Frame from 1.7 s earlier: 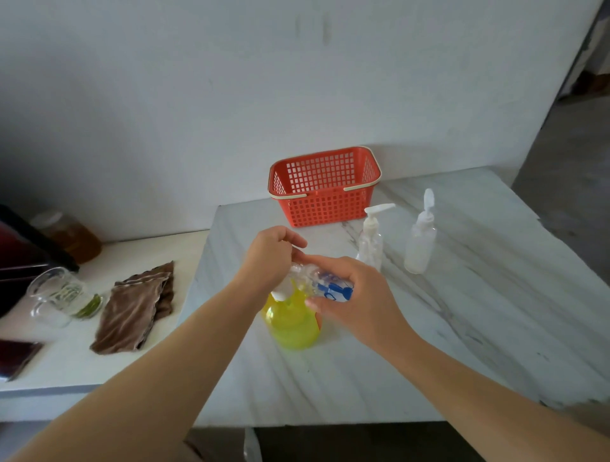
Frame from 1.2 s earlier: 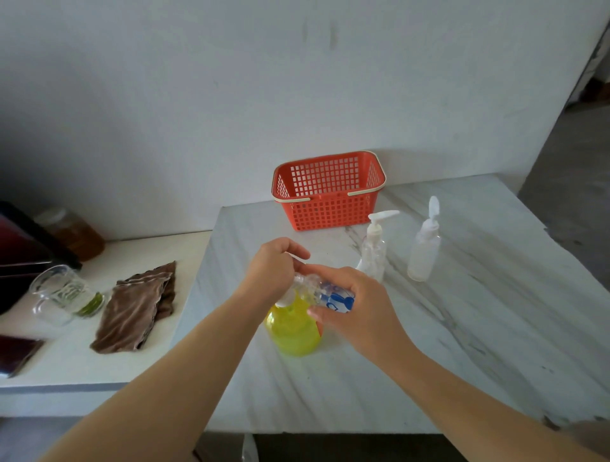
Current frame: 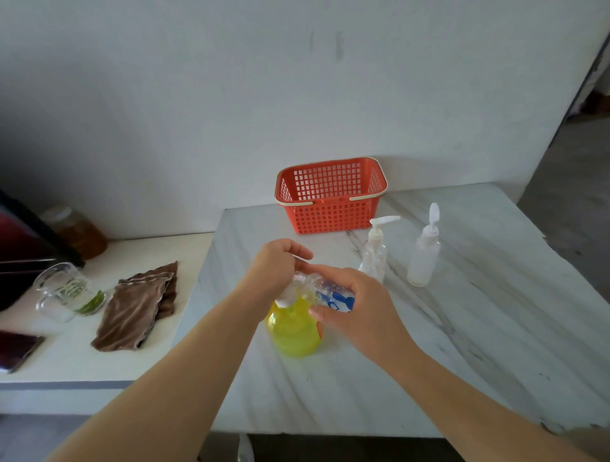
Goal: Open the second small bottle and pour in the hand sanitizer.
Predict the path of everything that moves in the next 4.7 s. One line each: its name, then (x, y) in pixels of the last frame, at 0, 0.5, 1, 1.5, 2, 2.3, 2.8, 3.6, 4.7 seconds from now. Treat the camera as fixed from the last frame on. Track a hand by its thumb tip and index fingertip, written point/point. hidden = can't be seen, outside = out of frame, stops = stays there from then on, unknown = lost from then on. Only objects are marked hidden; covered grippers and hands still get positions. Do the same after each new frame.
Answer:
right hand: (310, 308)/(307, 265) (312, 308)/(306, 265) (308, 314)/(303, 271) (310, 313)/(314, 278) (307, 311)/(308, 275) (309, 315)/(309, 276) (308, 309)/(309, 272) stops

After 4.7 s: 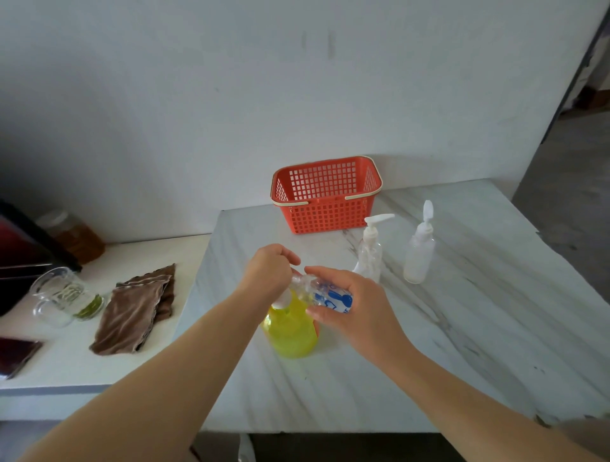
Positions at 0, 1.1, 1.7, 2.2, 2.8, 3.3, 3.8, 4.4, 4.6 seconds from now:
left hand: (277, 266)/(300, 263) (278, 262)/(298, 255) (278, 259)/(298, 252) (277, 265)/(302, 261) (279, 263)/(302, 259) (281, 258)/(300, 248) (283, 261)/(305, 259) (280, 265)/(305, 259) (285, 255)/(304, 252)

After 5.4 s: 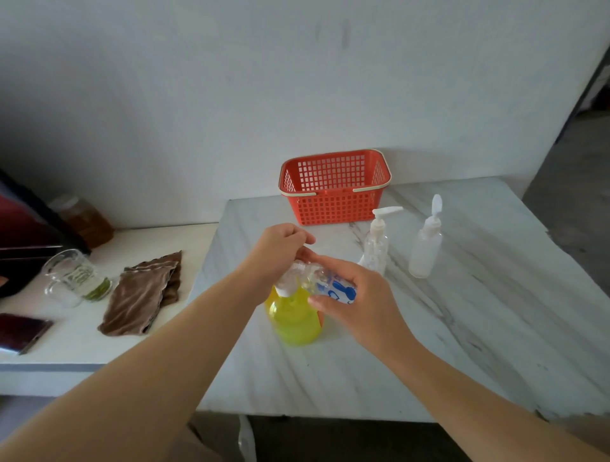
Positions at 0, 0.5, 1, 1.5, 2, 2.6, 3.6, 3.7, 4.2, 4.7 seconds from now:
left hand: (301, 234)/(315, 240) (294, 246)/(312, 254) (290, 247)/(309, 252) (286, 244)/(307, 242) (287, 246)/(308, 248) (285, 254)/(309, 251) (287, 248)/(304, 241) (289, 244)/(300, 233) (286, 254)/(307, 248) (288, 254)/(310, 246)

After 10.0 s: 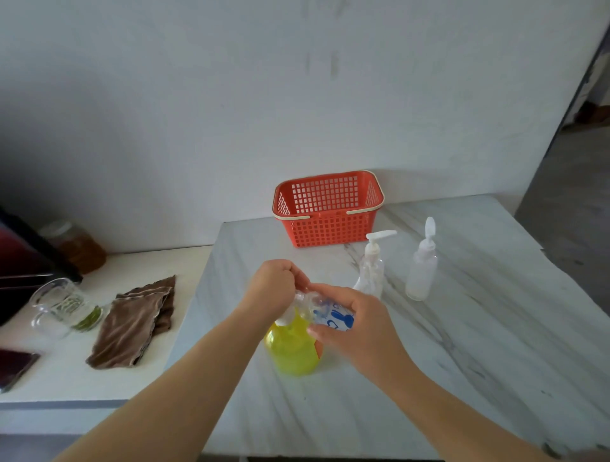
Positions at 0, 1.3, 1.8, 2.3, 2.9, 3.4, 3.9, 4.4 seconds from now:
left hand: (283, 282)/(308, 284) (284, 274)/(308, 281) (287, 272)/(307, 277) (280, 285)/(301, 273) (280, 281)/(301, 272) (283, 283)/(308, 279) (283, 291)/(309, 286) (283, 286)/(310, 281)

